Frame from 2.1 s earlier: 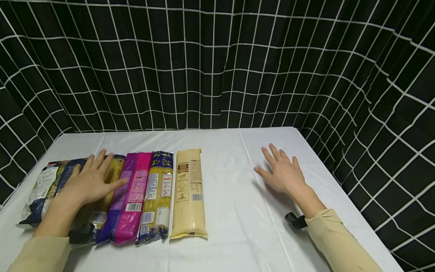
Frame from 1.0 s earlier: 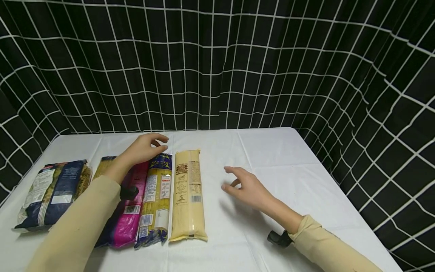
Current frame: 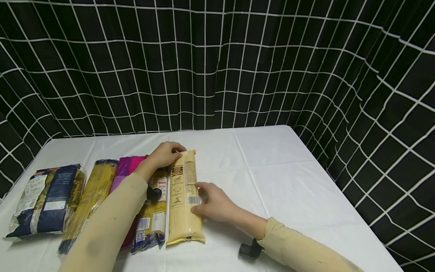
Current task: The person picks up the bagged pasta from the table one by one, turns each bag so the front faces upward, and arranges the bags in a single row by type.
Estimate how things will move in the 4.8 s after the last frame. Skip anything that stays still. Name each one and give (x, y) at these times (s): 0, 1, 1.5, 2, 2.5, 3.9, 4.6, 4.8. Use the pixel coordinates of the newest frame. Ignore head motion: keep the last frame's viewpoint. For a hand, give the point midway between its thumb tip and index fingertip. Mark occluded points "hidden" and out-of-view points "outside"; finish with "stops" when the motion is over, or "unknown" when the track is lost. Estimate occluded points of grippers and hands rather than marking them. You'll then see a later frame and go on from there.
right hand: (206, 191) (210, 186) (209, 186) (208, 184) (207, 179) (206, 180) (204, 172) (206, 171)

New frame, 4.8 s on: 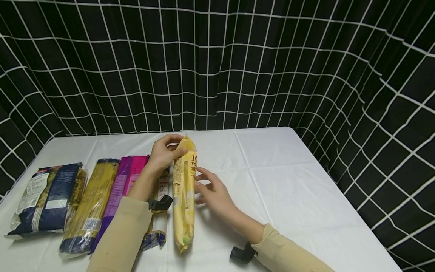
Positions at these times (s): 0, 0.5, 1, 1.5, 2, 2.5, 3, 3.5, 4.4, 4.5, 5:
pale yellow spaghetti bag: (185, 192) (181, 192) (187, 187) (189, 187) (184, 186) (189, 184) (198, 178) (212, 167) (248, 154) stops
left hand: (198, 143) (195, 142) (199, 142) (204, 143) (199, 144) (200, 142) (204, 142) (215, 149) (246, 141) stops
right hand: (208, 171) (203, 169) (207, 167) (207, 166) (212, 165) (214, 162) (221, 155) (232, 148) (261, 140) stops

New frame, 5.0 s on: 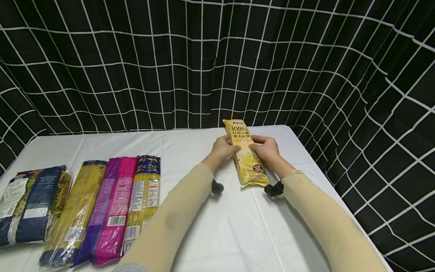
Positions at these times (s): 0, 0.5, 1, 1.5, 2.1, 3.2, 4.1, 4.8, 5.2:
blue-ended spaghetti bag with gold pattern: (143, 199) (143, 199) (143, 199) (143, 199) (132, 211) (133, 208) (131, 207) (130, 209) (129, 211)
left hand: (243, 141) (242, 142) (228, 140) (185, 141) (167, 156) (165, 150) (164, 140) stops
right hand: (258, 140) (258, 144) (250, 143) (210, 161) (168, 193) (169, 185) (166, 182) (164, 183) (172, 169)

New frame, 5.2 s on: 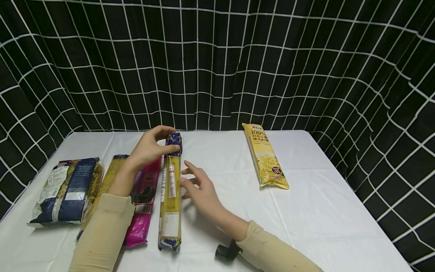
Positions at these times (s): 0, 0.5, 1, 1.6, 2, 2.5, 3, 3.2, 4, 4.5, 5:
blue-ended spaghetti bag with gold pattern: (171, 190) (172, 190) (177, 187) (179, 185) (176, 185) (177, 186) (185, 174) (194, 167) (228, 156) (239, 153) (240, 153)
left hand: (191, 139) (192, 138) (196, 134) (198, 138) (194, 136) (193, 135) (197, 134) (204, 137) (229, 139) (239, 139) (240, 141)
right hand: (195, 166) (195, 167) (199, 163) (201, 161) (204, 161) (203, 162) (210, 154) (218, 147) (243, 139) (252, 139) (253, 142)

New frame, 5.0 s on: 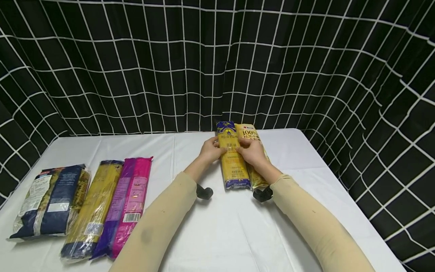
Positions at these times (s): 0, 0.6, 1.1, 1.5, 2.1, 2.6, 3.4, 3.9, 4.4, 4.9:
pink and purple spaghetti bag: (126, 203) (126, 203) (126, 203) (126, 203) (126, 203) (113, 211) (113, 208) (107, 205) (106, 201) (102, 204)
left hand: (232, 142) (233, 143) (230, 145) (212, 146) (166, 154) (159, 160) (158, 158) (153, 152) (150, 144) (159, 141)
right hand: (245, 142) (245, 144) (245, 147) (224, 161) (171, 192) (153, 196) (155, 189) (154, 185) (153, 180) (152, 181)

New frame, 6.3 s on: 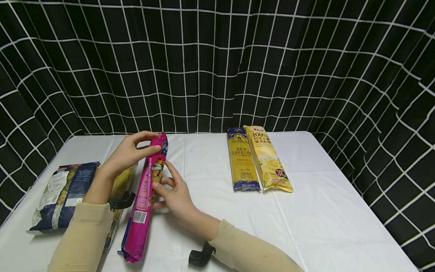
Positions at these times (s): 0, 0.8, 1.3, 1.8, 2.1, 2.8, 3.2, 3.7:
pink and purple spaghetti bag: (145, 195) (157, 182) (155, 180) (154, 179) (153, 178) (160, 173) (162, 174) (172, 171)
right hand: (174, 167) (184, 157) (185, 158) (189, 159) (189, 159) (193, 152) (194, 154) (199, 151)

